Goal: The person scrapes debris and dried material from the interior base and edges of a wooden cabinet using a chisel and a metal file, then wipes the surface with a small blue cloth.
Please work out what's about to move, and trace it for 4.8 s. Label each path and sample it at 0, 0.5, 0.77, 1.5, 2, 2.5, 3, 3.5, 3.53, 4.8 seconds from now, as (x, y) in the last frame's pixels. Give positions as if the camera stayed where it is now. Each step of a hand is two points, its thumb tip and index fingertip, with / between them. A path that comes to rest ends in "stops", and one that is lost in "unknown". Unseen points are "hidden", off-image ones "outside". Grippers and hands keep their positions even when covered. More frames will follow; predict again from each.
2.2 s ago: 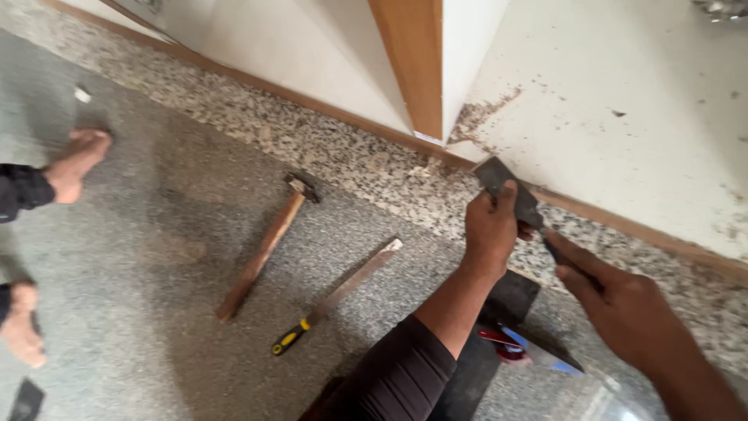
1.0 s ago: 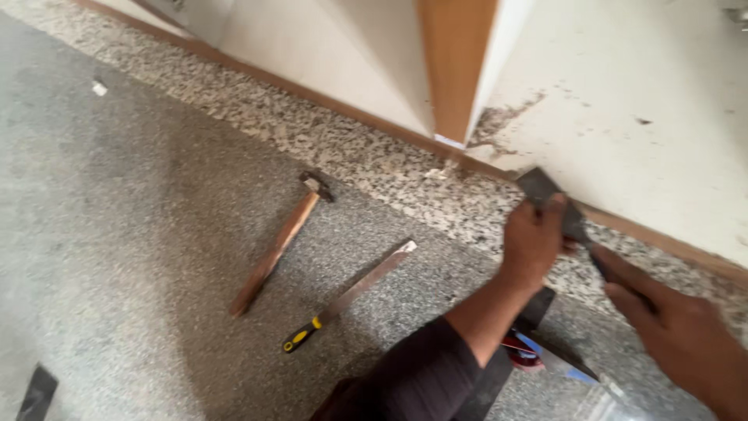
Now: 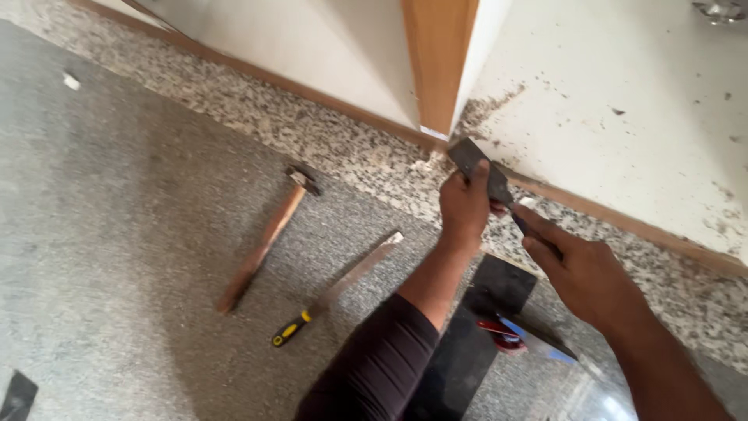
wide chisel with wooden handle and blue band: (499, 191) (505, 195) (502, 194) (492, 193) (476, 209) (448, 190) (443, 177) (460, 159) (459, 156) (338, 217)
left hand: (495, 172)/(505, 186) (486, 169)/(497, 182) (487, 170)/(495, 182) (480, 168)/(486, 179) (480, 202)/(477, 211) (403, 285)/(421, 217) (420, 259)/(430, 201) (451, 207)/(430, 205) (451, 202)/(430, 205) (326, 266)/(314, 245)
right hand: (540, 252)/(536, 221) (532, 251)/(529, 223) (526, 248)/(524, 214) (512, 251)/(510, 217) (486, 267)/(501, 231) (467, 167)/(449, 169) (460, 156)/(444, 165) (461, 140)/(444, 148) (460, 138)/(442, 148) (464, 199)/(467, 179)

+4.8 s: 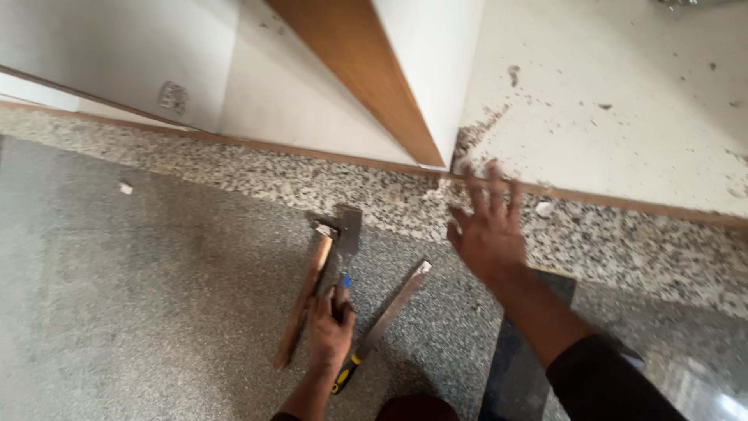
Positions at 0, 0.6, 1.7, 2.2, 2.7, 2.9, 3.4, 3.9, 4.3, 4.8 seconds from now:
wide chisel with wooden handle and blue band: (347, 257) (369, 256) stops
metal file with yellow and black handle: (382, 324) (382, 324) (440, 300) (495, 274) (544, 242) (546, 236) (550, 218) (542, 213) (561, 197) (567, 174)
left hand: (345, 305)/(331, 287) (494, 341)/(492, 301) (429, 321)/(419, 303) (502, 277)/(496, 279) (503, 218)/(498, 179) (497, 220)/(497, 178) (501, 203)/(497, 161) (503, 190)/(495, 148) (516, 186)/(503, 138) (527, 169)/(515, 119)
right hand: (455, 223)/(455, 204) (603, 256)/(617, 237) (694, 259)/outside (544, 324)/(582, 279) (559, 312)/(554, 267) (569, 296)/(563, 256) (571, 276)/(559, 241) (562, 270)/(553, 230) (585, 257)/(577, 218) (591, 244)/(585, 206)

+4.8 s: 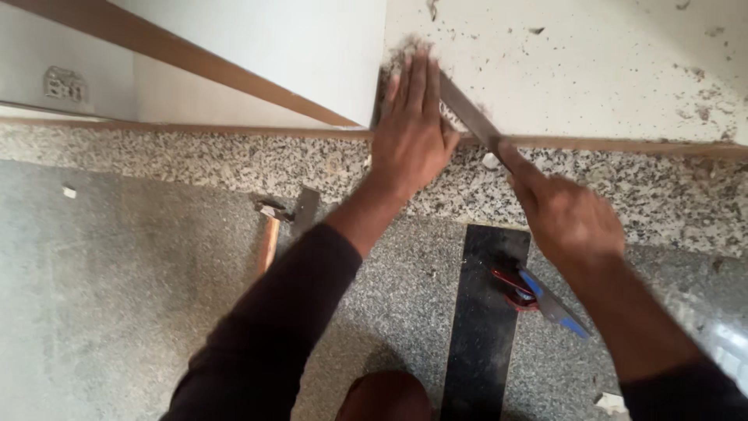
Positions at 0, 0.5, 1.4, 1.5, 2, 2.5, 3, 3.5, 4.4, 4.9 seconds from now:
metal file with yellow and black handle: (482, 129) (516, 108) (557, 127) (536, 172) (571, 138) (608, 136) (627, 176) (637, 185) (666, 151) (713, 156)
left hand: (451, 127)/(431, 71) (470, 109)/(455, 54) (492, 125)/(480, 69) (487, 148)/(475, 92) (510, 135)/(503, 74) (529, 146)/(521, 89) (543, 150)/(543, 87) (538, 169)/(548, 106) (581, 135)/(581, 72) (599, 138)/(600, 75)
right hand: (522, 200)/(514, 160) (563, 192)/(550, 150) (616, 199)/(574, 158) (589, 231)/(553, 185) (587, 200)/(578, 157) (630, 210)/(618, 168) (641, 223)/(627, 187) (639, 240)/(628, 206) (668, 222)/(656, 176) (689, 208)/(699, 166)

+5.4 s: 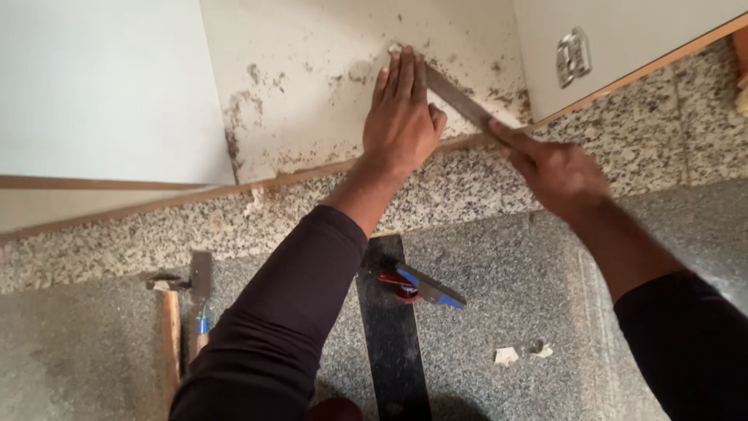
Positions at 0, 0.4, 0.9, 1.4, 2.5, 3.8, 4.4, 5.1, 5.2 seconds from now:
wide chisel with wooden handle and blue band: (201, 304) (201, 304) (201, 304) (209, 334) (188, 222) (173, 226) (188, 213) (196, 217) (195, 215)
metal file with yellow and black handle: (473, 112) (465, 171) (554, 330) hidden (488, 299) stops
red and blue cutting tool: (421, 287) (421, 287) (423, 296) (443, 276) stops
left hand: (431, 113)/(412, 66) (423, 148)/(405, 103) (441, 309)/(398, 304) (250, 339)/(216, 332) (208, 261)/(213, 230) (208, 265)/(214, 232) (221, 261)/(221, 227) (237, 260)/(232, 223) (236, 263)/(232, 224)
right hand: (522, 171)/(510, 147) (492, 227)/(505, 196) (520, 380)/(537, 368) (503, 347)/(516, 329) (244, 209)/(244, 220) (235, 211)/(238, 223) (247, 205)/(248, 216) (260, 202)/(260, 217) (260, 198)/(260, 210)

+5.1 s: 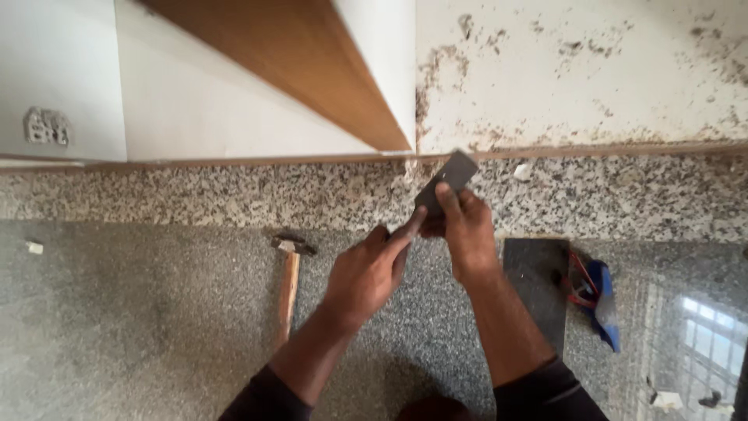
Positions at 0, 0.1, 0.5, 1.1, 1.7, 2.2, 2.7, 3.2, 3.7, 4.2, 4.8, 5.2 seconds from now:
wide chisel with wooden handle and blue band: (430, 201) (431, 199) (433, 203) (436, 205) (451, 193) (456, 191) (456, 200) (476, 210) (477, 196) (478, 182) (481, 186) (492, 170)
left hand: (406, 247)/(419, 207) (406, 249)/(418, 208) (417, 246)/(425, 205) (421, 239)/(432, 201) (428, 244)/(437, 204) (433, 242)/(443, 200) (435, 244)/(448, 202) (455, 275)/(457, 229) (457, 259)/(456, 216) (449, 255)/(451, 215) (461, 253)/(458, 210) (470, 254)/(467, 209)
right hand: (442, 187)/(431, 202) (446, 184)/(435, 195) (452, 180)/(440, 193) (458, 176)/(446, 189) (466, 179)/(457, 192) (472, 174)/(462, 189) (471, 177)/(463, 188) (496, 176)/(488, 178) (493, 178)/(475, 191) (501, 165)/(474, 183) (505, 162)/(478, 192) (512, 157)/(486, 189)

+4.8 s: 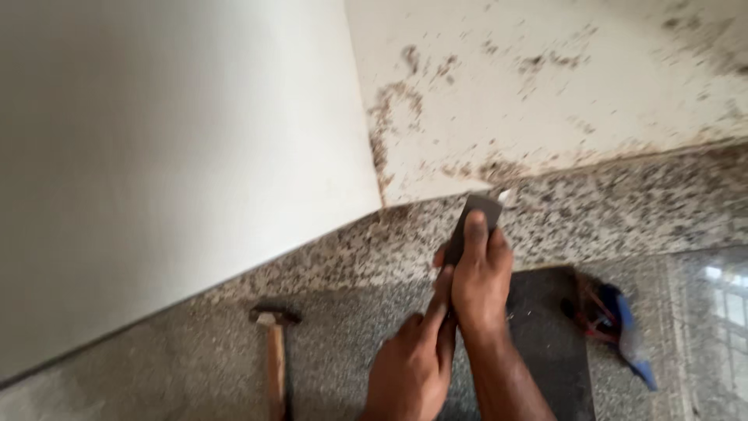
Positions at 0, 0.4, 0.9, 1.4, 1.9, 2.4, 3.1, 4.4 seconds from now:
wide chisel with wooden handle and blue band: (460, 237) (468, 220) (480, 226) (495, 224) (494, 232) (516, 227) (532, 234) (579, 219)
left hand: (452, 315)/(441, 265) (461, 317)/(450, 265) (471, 314)/(461, 263) (486, 312)/(472, 262) (494, 314)/(481, 266) (501, 319)/(488, 268) (519, 319)/(509, 266) (549, 316)/(544, 263)
right hand: (482, 209)/(459, 243) (486, 207)/(467, 241) (500, 212)/(474, 237) (518, 208)/(495, 231) (523, 205)/(496, 221) (539, 209)/(510, 230) (558, 210)/(525, 230) (607, 200)/(571, 219)

